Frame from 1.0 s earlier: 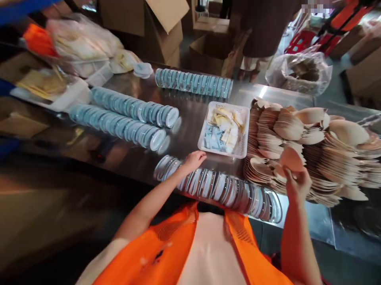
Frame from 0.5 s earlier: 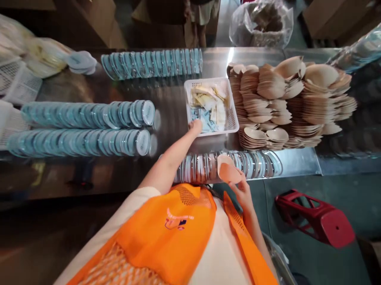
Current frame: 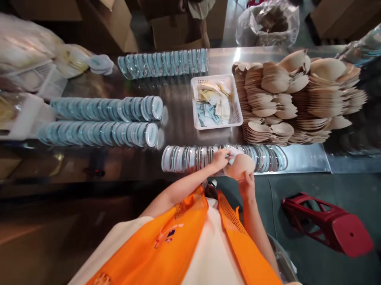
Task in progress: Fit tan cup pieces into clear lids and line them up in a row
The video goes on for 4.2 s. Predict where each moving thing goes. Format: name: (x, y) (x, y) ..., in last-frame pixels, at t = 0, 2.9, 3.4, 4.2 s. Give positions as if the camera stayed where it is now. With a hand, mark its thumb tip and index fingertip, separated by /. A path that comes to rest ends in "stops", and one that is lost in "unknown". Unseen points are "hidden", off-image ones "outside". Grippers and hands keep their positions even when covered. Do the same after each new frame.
tan cup piece: (240, 166) (216, 172) (187, 185) hidden
right hand: (245, 171)/(247, 161) (215, 178)/(217, 178) (192, 174)/(194, 171) (170, 165)/(169, 155)

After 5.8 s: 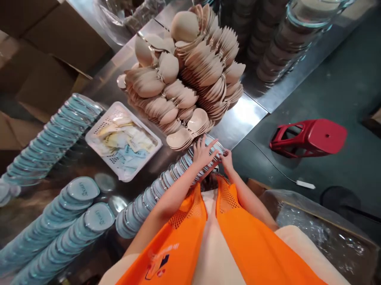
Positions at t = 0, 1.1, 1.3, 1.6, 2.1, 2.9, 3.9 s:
small stack of paired tan cups: (189, 131) (189, 131) (189, 131) (189, 131) (189, 131) (189, 131) (175, 135)
left hand: (217, 151)/(216, 138) (216, 157)/(204, 138) (214, 157)/(203, 136) (212, 164)/(199, 143) (208, 168)/(192, 149) (204, 163)/(193, 148) (208, 162)/(193, 148)
right hand: (219, 155)/(222, 150) (220, 156)/(221, 164) (201, 140)/(204, 145) (223, 155)/(223, 161) (211, 165)/(213, 168) unknown

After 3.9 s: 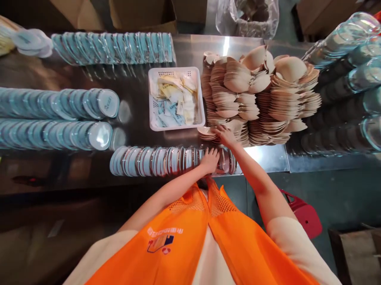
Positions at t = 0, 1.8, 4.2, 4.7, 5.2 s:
small stack of paired tan cups: (218, 131) (241, 129) stops
left hand: (224, 171)/(220, 151) (208, 174)/(208, 148) (179, 176)/(183, 148) (171, 174)/(176, 150) (170, 172)/(178, 152)
right hand: (218, 135)/(213, 131) (215, 150)/(213, 159) (193, 158)/(193, 161) (177, 170)/(175, 175) (177, 147)/(179, 152)

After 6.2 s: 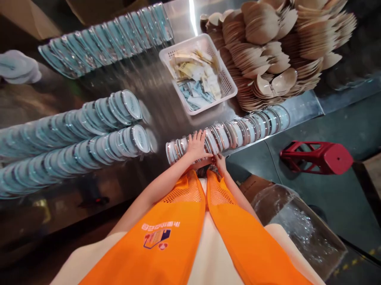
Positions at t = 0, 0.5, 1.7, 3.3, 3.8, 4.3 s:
left hand: (212, 155)/(204, 131) (212, 154)/(205, 130) (200, 161)/(193, 136) (182, 171)/(185, 152) (185, 169)/(175, 146) (188, 172)/(174, 145)

